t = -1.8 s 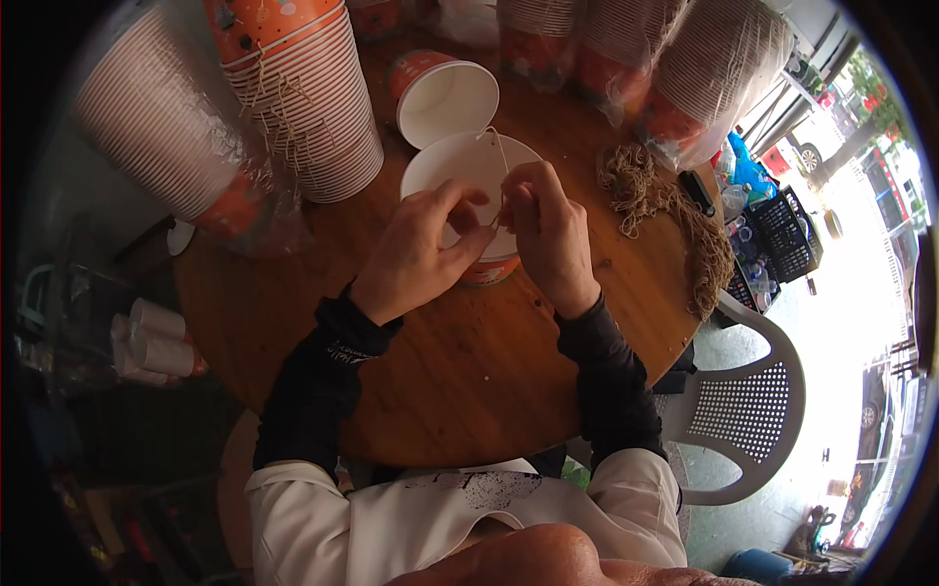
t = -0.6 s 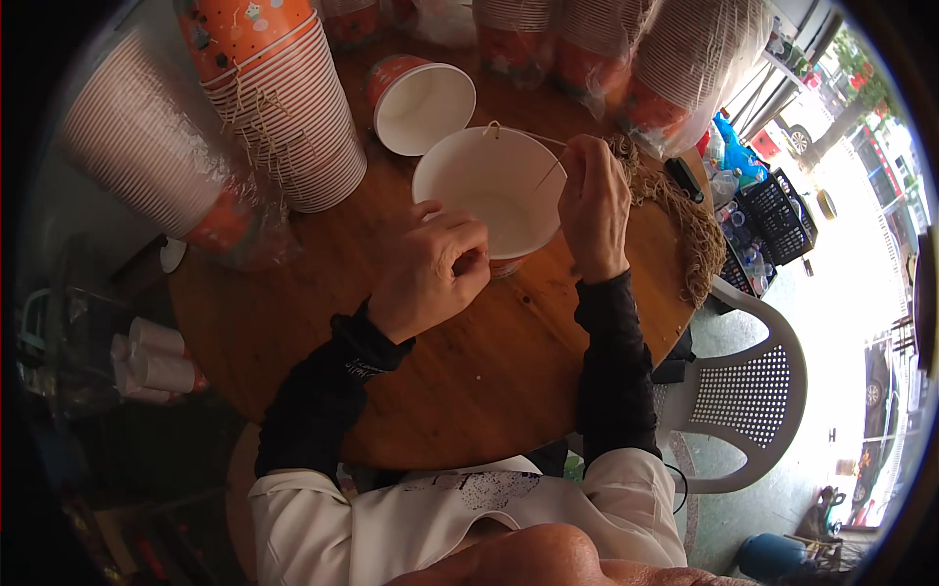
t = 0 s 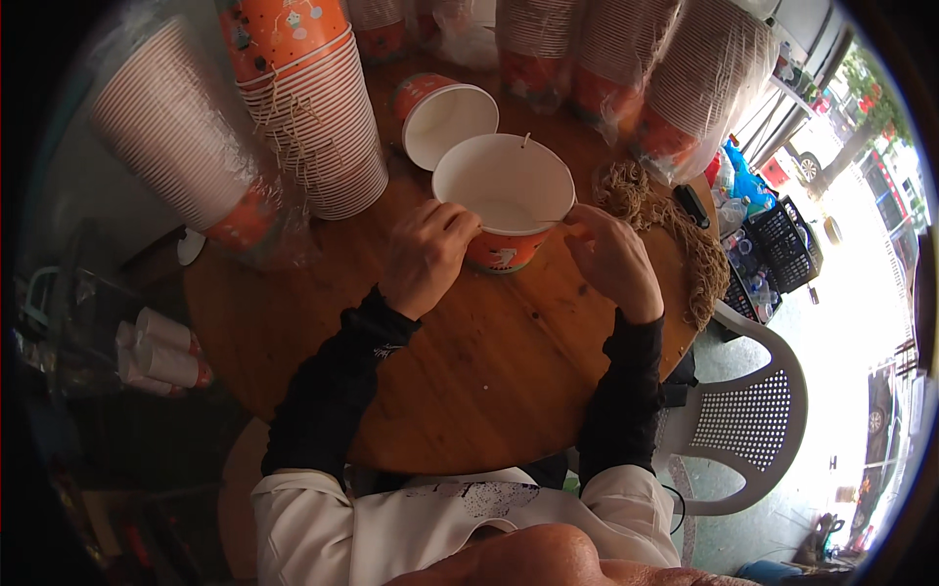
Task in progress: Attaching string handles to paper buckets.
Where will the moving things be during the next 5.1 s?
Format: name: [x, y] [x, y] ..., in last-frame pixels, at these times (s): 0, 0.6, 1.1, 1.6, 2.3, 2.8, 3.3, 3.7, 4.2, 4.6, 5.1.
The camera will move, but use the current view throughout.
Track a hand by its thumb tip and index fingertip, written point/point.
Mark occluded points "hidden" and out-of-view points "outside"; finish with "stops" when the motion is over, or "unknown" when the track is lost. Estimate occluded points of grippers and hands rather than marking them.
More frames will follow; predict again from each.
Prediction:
orange paper bucket: [503, 198] [455, 179] [500, 163] outside [284, 13] [282, 30] stops
orange paper bucket: [448, 120] [448, 120] [448, 120] [448, 120] [448, 120] [444, 123] [460, 159] [467, 171] [470, 174] [471, 169] [459, 171]
orange paper bucket: [420, 91] [420, 91] [420, 91] [420, 91] [420, 91] [418, 88] [447, 113] [456, 120] [465, 120] [463, 114] [469, 105]
piece of twine: [540, 223] [428, 169] [537, 112] hidden hidden hidden hidden hidden hidden hidden hidden
left hand: [474, 226]/[472, 228] [459, 232]/[451, 228] [455, 218]/[465, 210] [248, 24]/[252, 23] outside [420, 142]/[406, 119] [412, 186]/[404, 176] [419, 195]/[409, 186] [419, 200]/[411, 195] [423, 203]/[413, 196] [417, 218]/[402, 184]
right hand: [582, 232]/[575, 220] [519, 238]/[529, 221] [563, 182]/[571, 182] [571, 194]/[569, 184] [511, 227]/[511, 214] [519, 185]/[524, 180] [514, 185]/[529, 181] [519, 177]/[538, 173] [522, 181]/[537, 179] [524, 181]/[537, 178] [506, 196]/[516, 149]

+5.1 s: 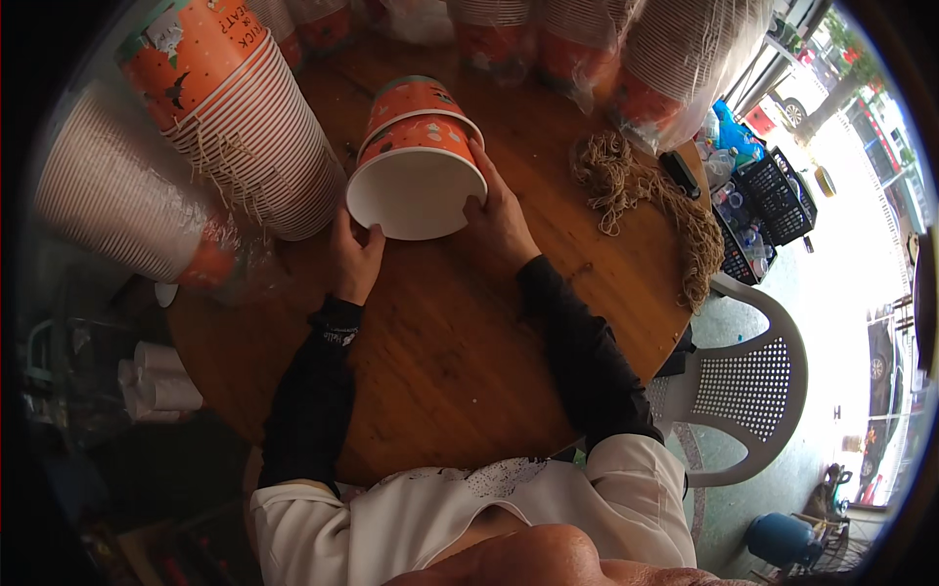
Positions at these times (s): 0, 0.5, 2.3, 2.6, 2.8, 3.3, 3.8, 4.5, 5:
orange paper bucket: [417, 179] [390, 211] [417, 189] [410, 191] [404, 196] [398, 195] [431, 200] [431, 210] [431, 210]
piece of twine: hidden hidden [743, 106] [704, 109] [560, 228] [467, 226] [533, 245] [524, 249] [546, 265]
left hand: [384, 225]/[363, 191] [450, 280]/[434, 256] [446, 261]/[445, 238] [448, 262]/[442, 239] [449, 258]/[440, 238] [437, 257]/[431, 254] [428, 274]/[426, 256] [429, 285]/[424, 302] [437, 287]/[434, 290]
right hand: [475, 192]/[479, 141] [526, 198]/[523, 196] [787, 55]/[774, 28] [751, 44]/[735, 17] [570, 223]/[560, 211] [481, 233]/[481, 235] [470, 257]/[471, 250] [460, 292]/[459, 280] [462, 299]/[460, 290]

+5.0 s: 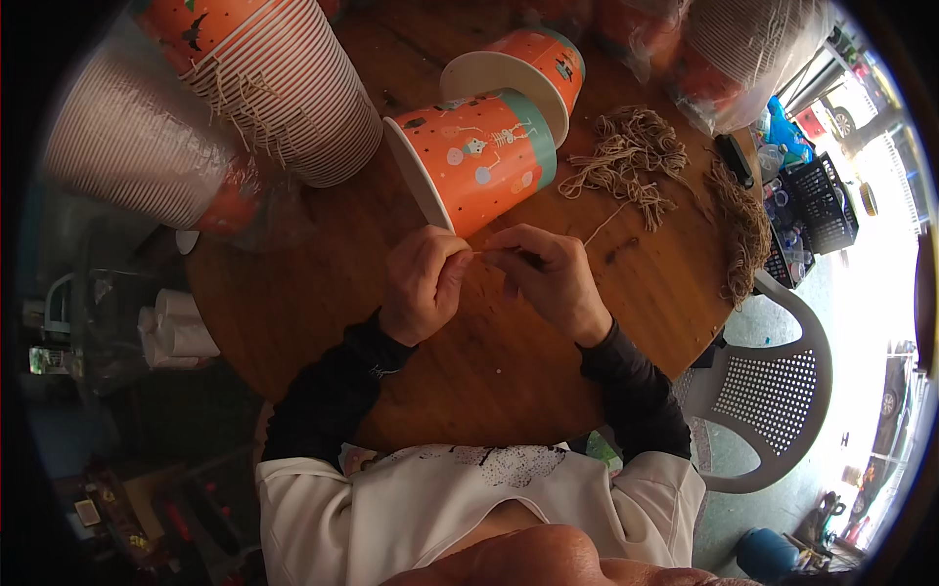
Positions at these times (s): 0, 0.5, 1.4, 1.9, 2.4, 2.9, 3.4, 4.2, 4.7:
orange paper bucket: [471, 158] [471, 158] [478, 163] [468, 164] [458, 164] [448, 154] [455, 146] stops
piece of twine: [594, 234] [594, 220] [593, 221] [597, 219] [591, 223] [581, 219] [588, 214] [530, 213] [529, 208]
left hand: [470, 246]/[467, 248] [456, 243]/[442, 223] [497, 249]/[484, 221] [503, 254]/[497, 228] [486, 229]/[488, 222] [498, 239]/[503, 232] [501, 215]/[506, 203] [498, 206]/[500, 203] [499, 207]/[500, 197]
right hand: [497, 262]/[496, 252] [503, 250]/[504, 248] [510, 233]/[512, 225] [508, 234]/[514, 227] [506, 238]/[511, 225] [506, 235]/[508, 215] [531, 231]/[535, 217] [527, 221]/[529, 206] [548, 215]/[554, 207]

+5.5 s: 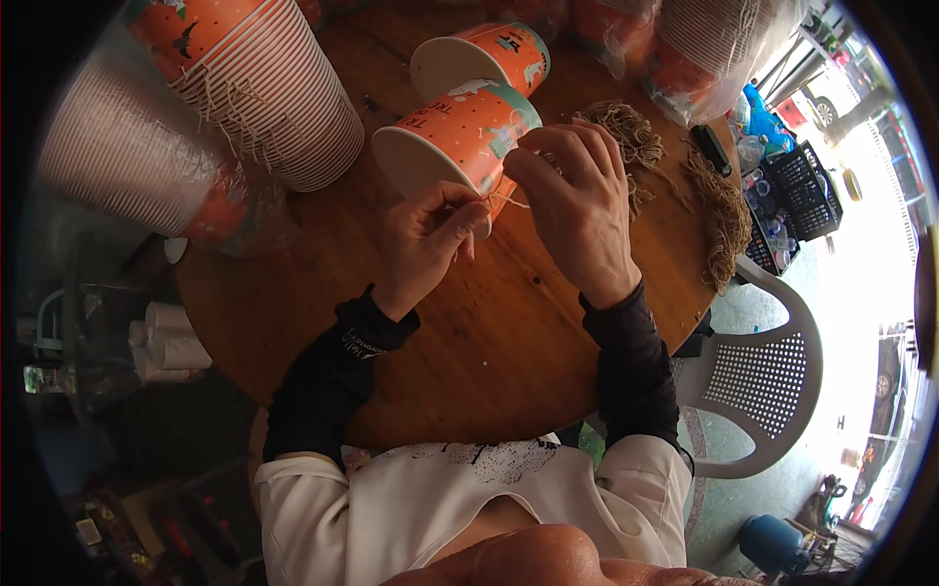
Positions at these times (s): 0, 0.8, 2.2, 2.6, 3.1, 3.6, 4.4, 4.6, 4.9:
orange paper bucket: [452, 145] [460, 148] [456, 146] [463, 152] [466, 156] [468, 153] [482, 160] [481, 161] [471, 154]
piece of twine: [514, 201] [497, 204] [495, 212] [490, 216] [501, 216] [504, 214] [524, 209] [521, 205] [509, 202]
left hand: [482, 208]/[484, 204] [473, 198]/[488, 196] [476, 209]/[483, 201] [470, 210]/[475, 210] [467, 205]/[480, 208] [493, 218]/[507, 206] [498, 249]/[507, 242] [504, 247]/[511, 232] [491, 225]/[502, 211]
right hand: [529, 188]/[524, 164] [503, 200]/[500, 185] [501, 224]/[506, 210] [495, 222]/[500, 211] [496, 222]/[501, 203] [515, 210]/[517, 201] [536, 187]/[536, 188] [536, 186]/[538, 186] [526, 210]/[524, 204]

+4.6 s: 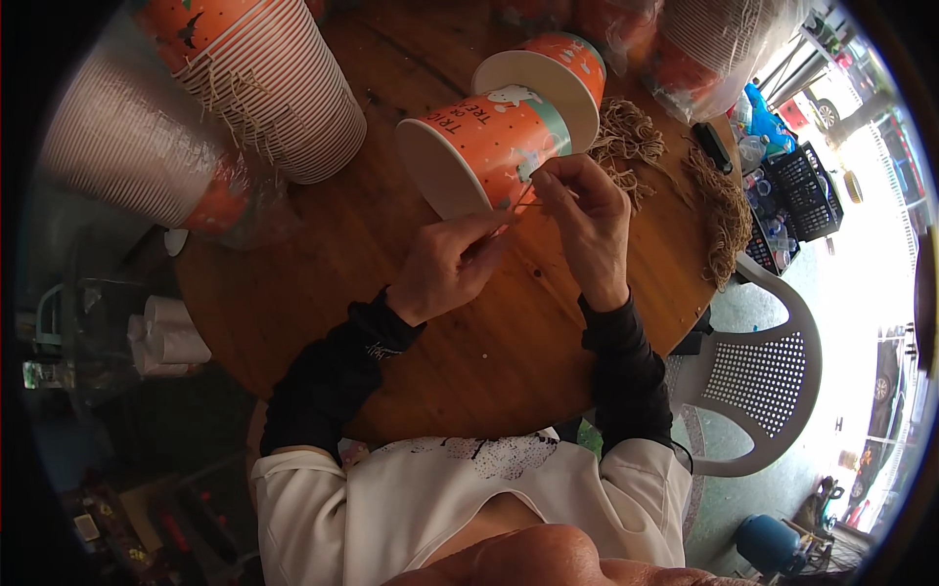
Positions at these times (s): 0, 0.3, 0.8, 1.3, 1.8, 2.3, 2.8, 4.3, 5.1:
orange paper bucket: [483, 152] [473, 145] [481, 143] [513, 209] [465, 264] [482, 214] [477, 186] [463, 163] [463, 163]
piece of twine: [522, 196] [511, 193] [502, 211] [550, 188] [580, 119] [543, 187] [534, 131] [536, 179] [540, 181]
left hand: [506, 239]/[513, 224] [493, 216]/[504, 202] [479, 206]/[489, 200] [452, 195]/[468, 188] [477, 202]/[491, 179] [468, 125]/[470, 115] [430, 124]/[433, 117] [521, 264]/[509, 281] [529, 280]/[526, 276]
right hand: [538, 177]/[540, 177] [528, 201]/[525, 195] [531, 220]/[529, 220] [662, 191]/[647, 203] [646, 112]/[625, 111] [535, 106]/[520, 121] [613, 145]/[587, 153] [543, 297]/[548, 291] [542, 293]/[548, 281]

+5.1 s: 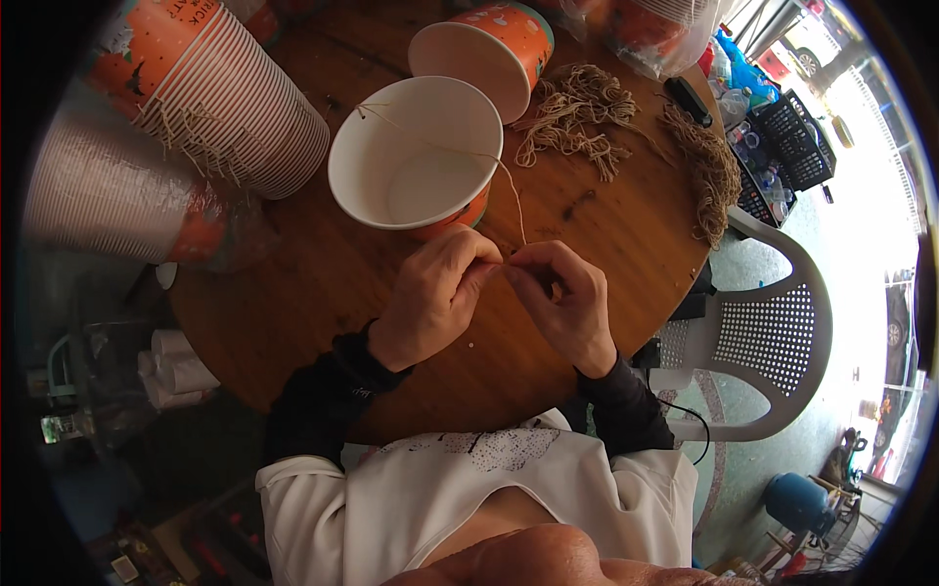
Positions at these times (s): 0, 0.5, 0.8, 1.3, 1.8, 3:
left hand: [498, 263]/[493, 259] [495, 260]/[493, 243] [459, 214]/[464, 183] [440, 211]/[451, 185] [442, 222]/[454, 201] [466, 229]/[454, 226]
right hand: [516, 274]/[520, 261] [517, 259]/[519, 258] [562, 196]/[550, 199] [485, 240]/[484, 235] [482, 250]/[484, 243] [490, 212]/[488, 213]

